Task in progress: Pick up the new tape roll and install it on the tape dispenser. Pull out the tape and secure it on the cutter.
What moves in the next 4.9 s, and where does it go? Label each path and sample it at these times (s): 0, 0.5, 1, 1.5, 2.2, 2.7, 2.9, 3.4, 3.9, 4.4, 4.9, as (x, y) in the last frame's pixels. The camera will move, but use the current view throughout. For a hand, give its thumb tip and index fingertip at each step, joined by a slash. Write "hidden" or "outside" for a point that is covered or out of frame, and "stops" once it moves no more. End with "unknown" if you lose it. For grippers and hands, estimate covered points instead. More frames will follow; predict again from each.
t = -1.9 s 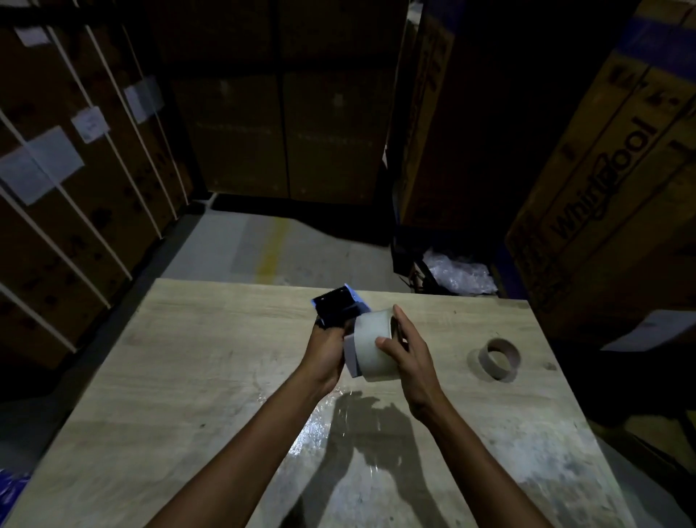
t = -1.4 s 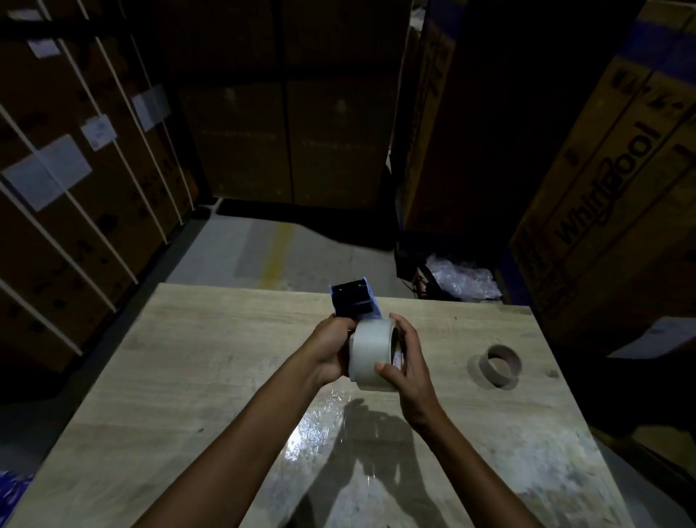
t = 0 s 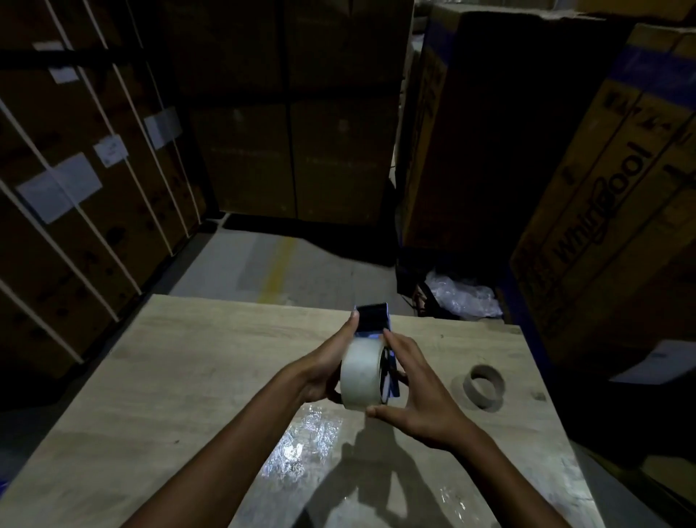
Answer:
clear tape roll: (364, 373) (368, 358) (369, 364) (360, 372) (368, 369) (362, 383) (359, 390) (357, 391) (358, 391) (364, 378) (357, 359)
blue tape dispenser: (375, 328) (375, 313) (369, 316) (366, 322) (374, 318) (369, 327) (372, 333) (373, 330) (373, 327) (363, 313) (341, 300)
left hand: (356, 310)/(385, 353) (384, 368)/(388, 335) (386, 367)/(369, 332) (375, 345)/(368, 328) (373, 366)/(366, 321) (369, 348)/(364, 317) (372, 358)/(370, 320) (381, 347)/(371, 315) (374, 335)/(376, 296) (365, 318)/(358, 286) (343, 307)/(334, 277)
right hand: (362, 406)/(383, 325) (374, 385)/(383, 314) (375, 334)/(373, 330) (375, 329)/(376, 327) (375, 294)/(378, 290) (370, 301)/(374, 308) (376, 292)/(380, 301) (382, 290)/(383, 305) (385, 293)/(382, 304) (373, 311)/(362, 323) (362, 319)/(334, 324)

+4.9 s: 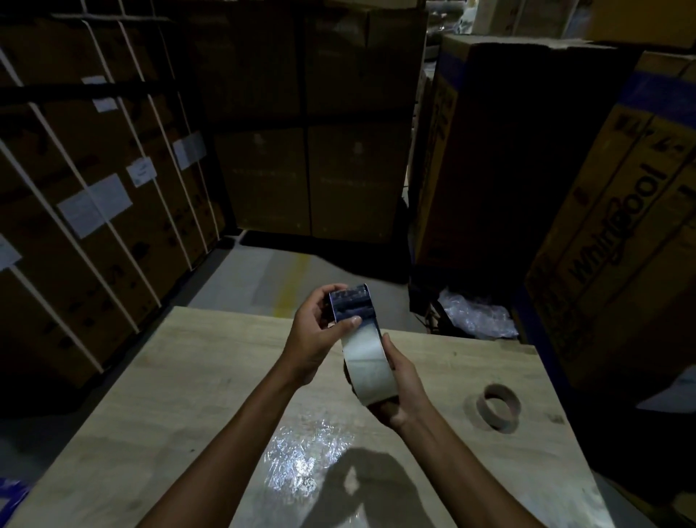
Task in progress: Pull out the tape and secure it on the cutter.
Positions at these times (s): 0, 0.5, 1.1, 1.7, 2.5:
clear tape roll: (371, 370) (378, 376) (378, 385) (380, 395) (357, 440)
blue tape dispenser: (356, 312) (352, 323) (345, 338) (342, 368) (327, 418)
left hand: (358, 319)/(349, 290) (334, 299)/(352, 307) (325, 315)/(323, 311) (313, 359)/(298, 362) (307, 422)/(305, 412)
right hand: (376, 332)/(348, 337) (372, 332)/(352, 335) (370, 343)/(352, 347) (373, 352)/(368, 362) (341, 416)/(343, 407)

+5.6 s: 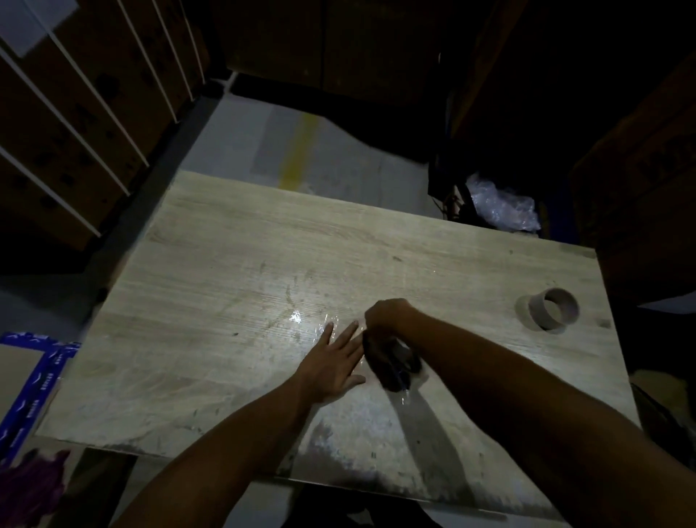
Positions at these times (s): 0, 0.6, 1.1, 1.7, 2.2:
clear tape roll: (399, 360) (438, 346) (427, 348) (421, 351) (425, 356)
blue tape dispenser: (383, 351) (408, 324) (426, 316) stops
left hand: (366, 375)/(364, 337) (341, 331)/(337, 315) (396, 329)/(395, 342) (407, 340)/(404, 343) (414, 335)/(406, 348)
right hand: (379, 344)/(385, 331) (433, 312)/(433, 321) (445, 325)/(439, 331) (439, 331)/(434, 331) (442, 338)/(439, 334)

